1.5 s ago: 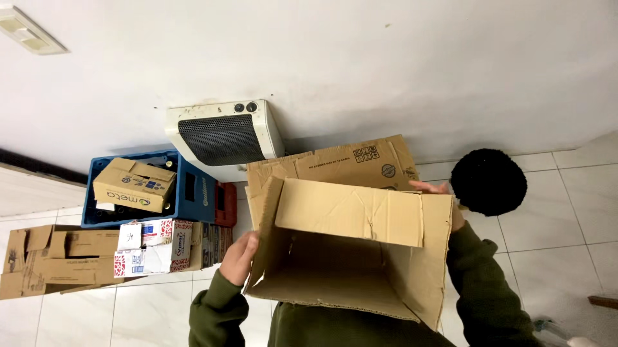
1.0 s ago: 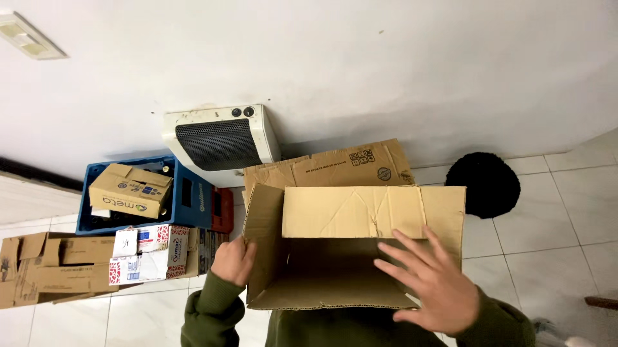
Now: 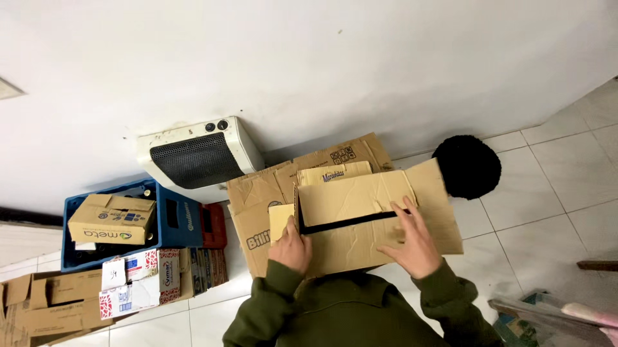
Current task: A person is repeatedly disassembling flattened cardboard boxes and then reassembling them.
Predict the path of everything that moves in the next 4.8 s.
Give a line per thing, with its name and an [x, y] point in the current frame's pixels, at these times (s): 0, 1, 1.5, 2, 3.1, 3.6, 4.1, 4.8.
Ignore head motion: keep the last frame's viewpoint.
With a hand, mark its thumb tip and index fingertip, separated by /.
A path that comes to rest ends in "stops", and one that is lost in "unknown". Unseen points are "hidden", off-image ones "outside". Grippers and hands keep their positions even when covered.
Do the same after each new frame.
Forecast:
yellowish Mantekitas cardboard box: [355, 220] [354, 213] [353, 214] [351, 207] [317, 227] [312, 224] [311, 216] [306, 213]
left hand: [304, 234]/[290, 217] [364, 189]/[353, 181] [377, 188]/[369, 175] [379, 207]/[375, 182] [348, 261]/[351, 264] [325, 233]/[322, 229] [327, 195]/[319, 179] [331, 199]/[328, 187]
right hand: [377, 251]/[392, 204] [409, 188]/[408, 173] [411, 190]/[413, 179] [388, 228]/[411, 206] [328, 208]/[309, 178] [317, 197]/[316, 172] [349, 176]/[354, 163] [348, 180]/[340, 172]

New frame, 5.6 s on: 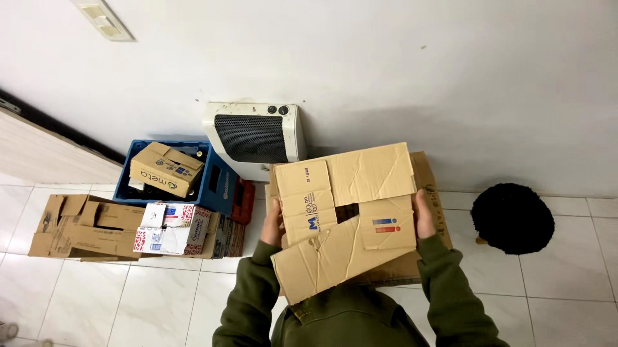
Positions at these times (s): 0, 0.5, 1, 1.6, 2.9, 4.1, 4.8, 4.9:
yellowish Mantekitas cardboard box: [346, 217] [364, 203] [353, 210] [350, 211] [350, 214] [320, 231] [335, 227] [336, 226]
left hand: [277, 196]/[285, 199] [246, 209]/[269, 192] [313, 232]/[301, 217] [298, 212]/[302, 226] [310, 228]/[295, 202] [249, 243]/[233, 215] [326, 218]/[331, 192] [330, 212]/[331, 192]
right hand: [421, 185]/[400, 184] [474, 204]/[432, 197] [384, 235]/[403, 223] [382, 172]/[390, 181] [427, 229]/[462, 211] [347, 198]/[352, 199] [397, 201]/[402, 186] [395, 205]/[395, 187]

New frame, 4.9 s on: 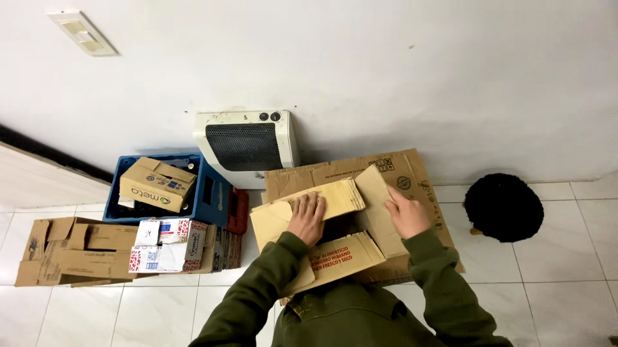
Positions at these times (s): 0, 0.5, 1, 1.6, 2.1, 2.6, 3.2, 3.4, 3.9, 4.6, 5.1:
yellowish Mantekitas cardboard box: [331, 229] [313, 235] [317, 223] [340, 222] [352, 235] [351, 232] [350, 232] [348, 230] [349, 232] [325, 228] [265, 274]
left hand: [324, 216]/[324, 196] [312, 189]/[309, 185] [292, 207]/[280, 190] [343, 252]/[326, 248] [355, 229]/[358, 212] [376, 226]/[382, 206] [369, 198]/[366, 192] [365, 194]/[366, 188] [351, 211]/[351, 201] [263, 222]/[275, 218] [197, 319]/[204, 296]
right hand: [388, 204]/[387, 187] [353, 241]/[344, 220] [376, 235]/[386, 205] [367, 221]/[386, 203] [370, 214]/[391, 192] [395, 204]/[403, 190] [385, 226]/[397, 216] [383, 233]/[392, 222] [417, 227]/[415, 222] [377, 212]/[378, 208] [291, 229]/[292, 225]

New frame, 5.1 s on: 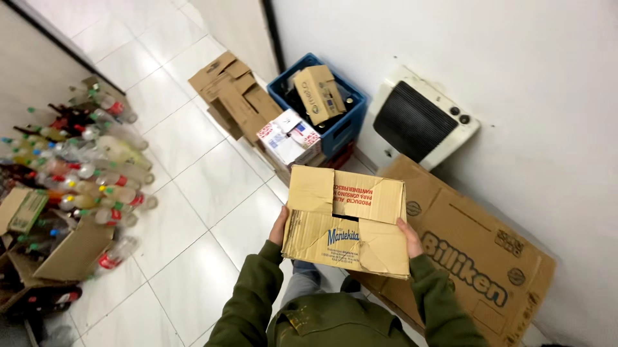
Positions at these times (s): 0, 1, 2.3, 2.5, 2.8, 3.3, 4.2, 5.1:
yellowish Mantekitas cardboard box: [346, 221] [109, 113] [166, 18] [195, 41] [219, 56] [234, 67] [243, 64] [233, 57]
stacked brown boxes with Topline 7 logo: [220, 82] [220, 82] [220, 82] [220, 82] [220, 82] [220, 82] [235, 77] [281, 95]
left hand: [286, 203]/[295, 193] [116, 144]/[137, 144] [174, 38]/[179, 47] [202, 55]/[205, 62] [221, 76]/[225, 71] [238, 86]/[238, 83] [246, 78]/[244, 81] [234, 81]/[233, 72]
right hand: [395, 211]/[391, 209] [203, 136]/[218, 141] [206, 67]/[215, 77] [229, 84]/[237, 89] [248, 91]/[256, 95] [242, 99]/[254, 97] [241, 118]/[239, 117] [268, 143]/[268, 149]

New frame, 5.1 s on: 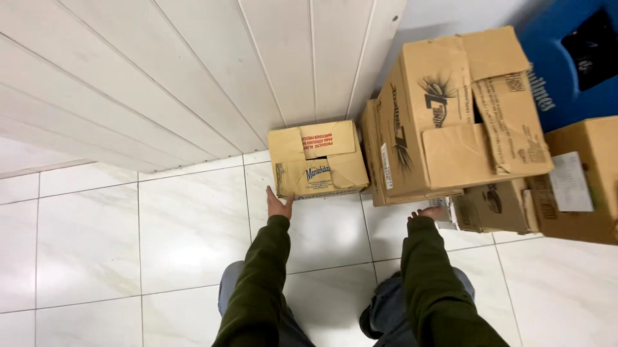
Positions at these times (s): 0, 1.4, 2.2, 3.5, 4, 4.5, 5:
stacked brown boxes with Topline 7 logo: [452, 120] [416, 110] stops
left hand: [293, 192]/[267, 185] outside/[594, 317] outside outside outside unknown
right hand: [448, 204]/[427, 210] outside outside outside outside outside unknown

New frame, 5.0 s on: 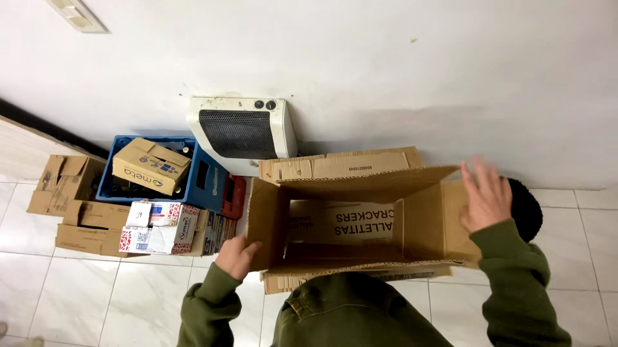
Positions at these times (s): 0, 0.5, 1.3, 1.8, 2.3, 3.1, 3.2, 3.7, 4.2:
brown Billiken cardboard box: [355, 222] [346, 223] [348, 217] [353, 207] [356, 216] [352, 206] [356, 198] [362, 198] [337, 238]
left hand: [258, 242]/[252, 253] [253, 243]/[256, 226] [346, 207]/[336, 179] [350, 160]/[330, 167] [370, 216]/[361, 176] [317, 205]/[299, 186] [319, 210]/[302, 196] [351, 246]/[339, 249] [389, 248]/[396, 271]
right hand: [466, 206]/[462, 164] [408, 258]/[405, 209] [428, 201]/[432, 181] [419, 219]/[418, 201] [400, 230]/[414, 209] [400, 232]/[396, 221] [391, 233]/[393, 210] [397, 234]/[418, 188] [366, 192]/[379, 170]

